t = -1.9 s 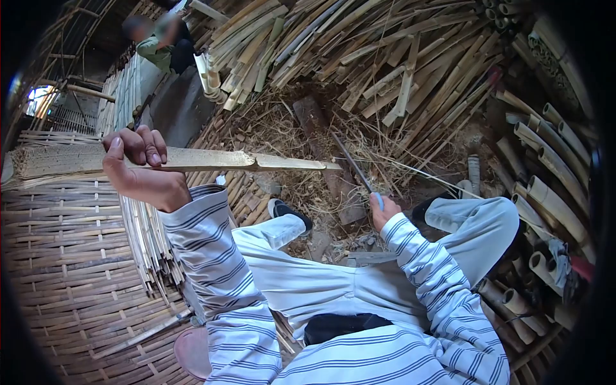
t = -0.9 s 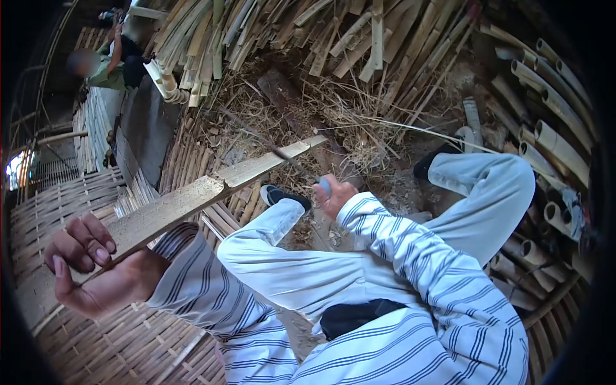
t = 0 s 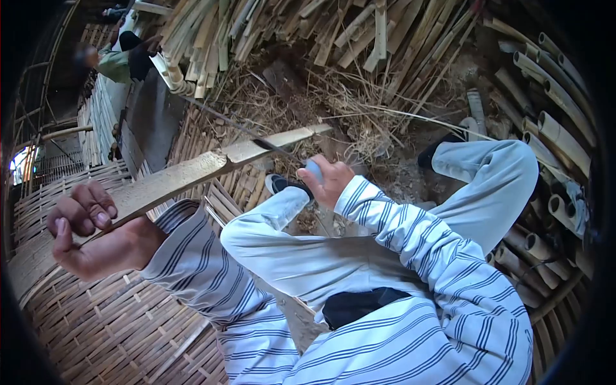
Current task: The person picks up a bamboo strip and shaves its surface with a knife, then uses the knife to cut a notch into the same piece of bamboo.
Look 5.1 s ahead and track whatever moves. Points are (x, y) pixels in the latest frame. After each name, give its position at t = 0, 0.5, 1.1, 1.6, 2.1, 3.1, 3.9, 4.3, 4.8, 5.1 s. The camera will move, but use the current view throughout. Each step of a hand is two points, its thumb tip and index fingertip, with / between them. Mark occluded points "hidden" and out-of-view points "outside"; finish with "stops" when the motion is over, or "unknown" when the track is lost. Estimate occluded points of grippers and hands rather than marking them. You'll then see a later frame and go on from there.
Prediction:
long flat bamboo strip: (173, 181) (186, 186) (171, 199) (176, 181) (167, 176) (186, 176) (175, 189) (185, 175) (181, 176) (190, 170)
long knife with pale blue handle: (260, 141) (268, 141) (279, 147) (311, 135) (315, 135) (276, 149) (318, 141) (275, 145) (294, 133) (320, 140)
left hand: (60, 224)/(75, 231) (69, 240)/(82, 246) (71, 239)/(80, 248) (62, 223)/(71, 234) (64, 212)/(71, 225) (74, 222)/(77, 230) (78, 229)/(77, 234) (77, 220)/(77, 225) stops
right hand: (305, 172)/(314, 165) (306, 174)/(317, 168) (312, 184)/(325, 178) (328, 167)/(342, 167) (332, 163)/(345, 162) (325, 182)/(332, 177) (338, 167)/(345, 164) (321, 180)/(328, 175) (318, 164)/(328, 164) (330, 169)/(340, 171)

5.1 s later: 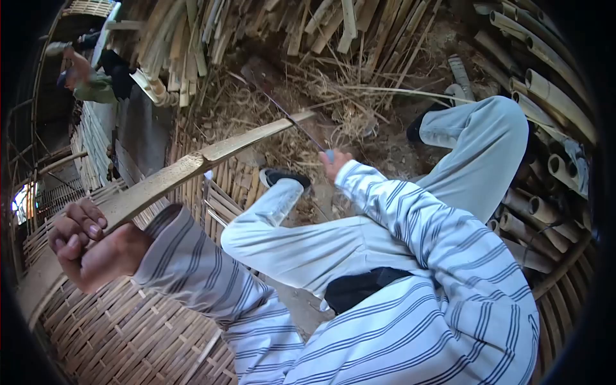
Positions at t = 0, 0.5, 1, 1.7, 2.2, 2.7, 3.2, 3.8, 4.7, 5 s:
long flat bamboo strip: (162, 181) (160, 177) (153, 177) (140, 188) (149, 162) (163, 153) (172, 157) (170, 169) (173, 177) (170, 172)
long knife with pale blue handle: (300, 129) (319, 123) (280, 129) (257, 137) (241, 134) (268, 116) (271, 117) (257, 123) (247, 133) (286, 118)
left hand: (73, 239)/(74, 244) (72, 235)/(74, 243) (73, 227)/(72, 232) (46, 220)/(68, 222) (33, 213)/(57, 216) (37, 205)/(56, 224) (45, 212)/(62, 228) (57, 223)/(73, 237) (65, 238)/(81, 250) (63, 234)/(78, 247)
right hand: (314, 156)/(325, 156) (324, 149)/(335, 151) (302, 153)/(312, 150) (286, 170)/(298, 167) (276, 173)/(286, 170) (289, 148)/(301, 146) (292, 148)/(301, 151) (290, 149)/(302, 146) (282, 156)/(295, 152) (301, 146)/(305, 142)

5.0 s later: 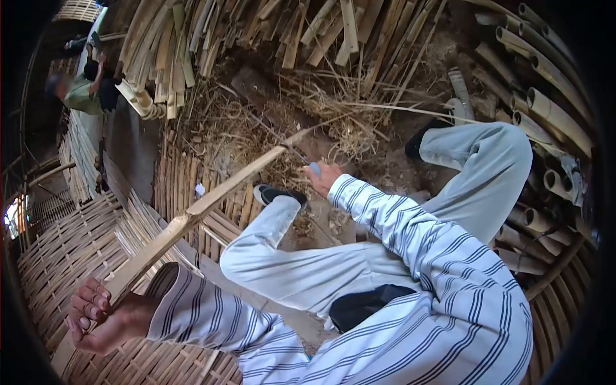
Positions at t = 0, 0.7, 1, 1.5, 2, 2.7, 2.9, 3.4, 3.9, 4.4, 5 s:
long flat bamboo strip: (173, 231) (170, 221) (172, 217) (170, 215) (165, 215) (136, 295) (139, 296) (227, 218) (326, 152) (356, 115) (435, 62)
long knife with pale blue handle: (286, 142) (301, 139) (312, 141) (323, 141) (337, 151) (313, 144) (310, 159) (413, 102) (450, 92) (464, 79) (495, 79)
left hand: (74, 317)/(93, 327) (64, 300)/(81, 309) (62, 294)/(78, 302) (60, 292)/(77, 302) (58, 289)/(73, 298) unknown
right hand: (304, 174)/(307, 168) (314, 168)/(324, 157) (322, 165)/(334, 158) (332, 161)/(344, 157) (351, 171)/(363, 164) (324, 161)/(333, 164) (325, 180)/(334, 188) (378, 127)/(370, 134) (410, 84)/(406, 82) (428, 74)/(424, 64) (434, 78)/(446, 75)

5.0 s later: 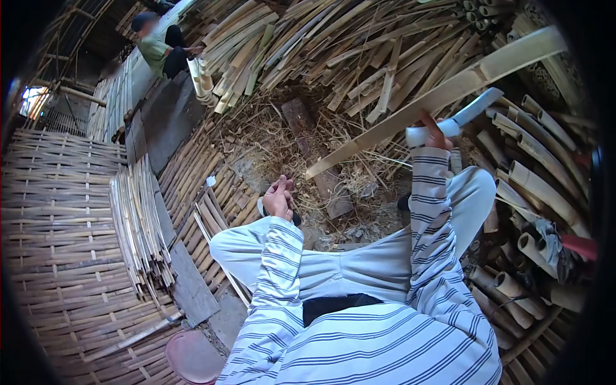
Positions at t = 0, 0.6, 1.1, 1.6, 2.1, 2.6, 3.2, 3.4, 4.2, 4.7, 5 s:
long flat bamboo strip: (424, 106) (431, 110) (396, 74) (336, 86) (309, 80) (314, 69) (342, 86) (359, 93) (196, 125) (199, 121) (210, 109)
long knife with pale blue handle: (460, 118) (454, 127) (422, 92) (377, 102) (362, 107) (370, 112) (381, 116) (390, 120) (343, 89) (330, 135) (281, 141)
left hand: (278, 176)/(283, 181) (261, 163)/(267, 166) (356, 66)/(348, 44) (378, 57)/(373, 32) (277, 20)/(326, 24) (205, 4)/(218, 6) (224, 79)/(226, 83) (231, 113)/(243, 125) (131, 74)/(166, 85) (152, 86)/(171, 103) (184, 82)/(194, 100)
right hand: (421, 113)/(430, 116) (436, 116)/(442, 115) (383, 120)/(398, 111) (349, 146)/(361, 126) (340, 156)/(349, 134) (345, 157)/(355, 138) (357, 147)/(364, 133) (367, 145)/(374, 133) (326, 134)/(335, 122) (339, 158)/(338, 171) (303, 171)/(308, 176)

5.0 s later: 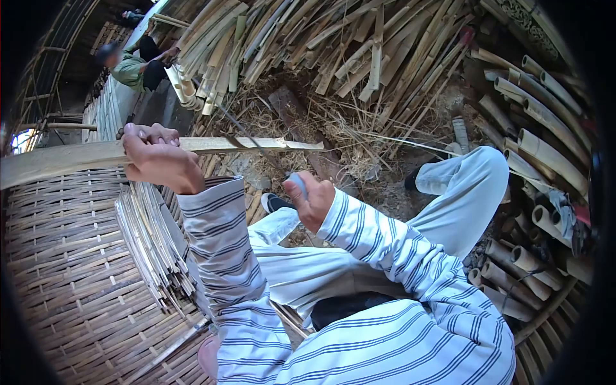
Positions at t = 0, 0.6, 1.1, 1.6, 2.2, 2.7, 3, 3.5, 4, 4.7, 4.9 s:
long flat bamboo strip: (168, 148) (181, 149) (195, 150) (202, 155) (212, 167) (214, 173) (209, 173) (211, 169) (211, 166) (211, 174) (216, 172)
long knife with pale blue handle: (262, 152) (281, 146) (262, 152) (286, 163) (251, 163) (249, 176) (302, 175) (295, 182) (269, 186) (299, 174) (260, 177)
left hand: (133, 127)/(148, 144) (140, 136)/(159, 154) (139, 142)/(160, 162) (143, 146)/(165, 167) (154, 160)/(173, 177) (155, 165)/(173, 185) (155, 168)/(172, 189) (159, 161)/(180, 183) (154, 155)/(176, 173) (157, 165)/(177, 186) (163, 162)/(184, 184)
right hand: (291, 183)/(299, 184) (297, 179)/(309, 181) (297, 199)/(310, 195) (314, 205)/(323, 201) (291, 205)/(303, 202) (291, 215)/(305, 209) (324, 211)/(337, 213) (326, 224)/(341, 225) (321, 231)/(332, 226) (322, 206)/(338, 210) (303, 217)/(319, 214)

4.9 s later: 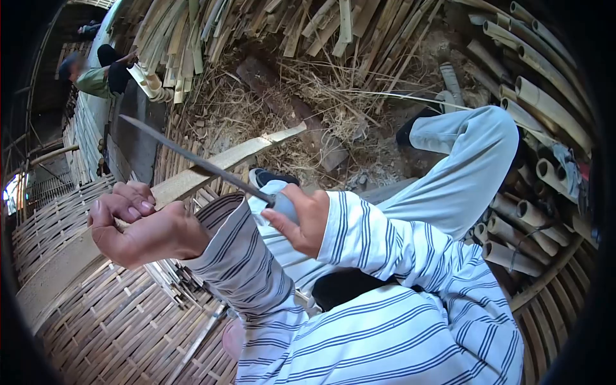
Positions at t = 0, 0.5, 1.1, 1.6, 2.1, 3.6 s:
long flat bamboo strip: (156, 197) (160, 200) (155, 204) (159, 208) (161, 206) (162, 173)
long knife with pale blue handle: (221, 174) (230, 167) (272, 149) (300, 147) (303, 139) (320, 139)
left hand: (98, 208)/(125, 225) (100, 216)/(128, 230) (100, 216)/(124, 231) (103, 217)/(132, 234) (98, 224)/(121, 241) (88, 201)/(100, 211)
right hand: (277, 211)/(298, 200) (285, 204)/(305, 193) (296, 180)/(316, 174) (309, 174)/(323, 173) (311, 162)/(327, 164) (329, 147)/(341, 153)

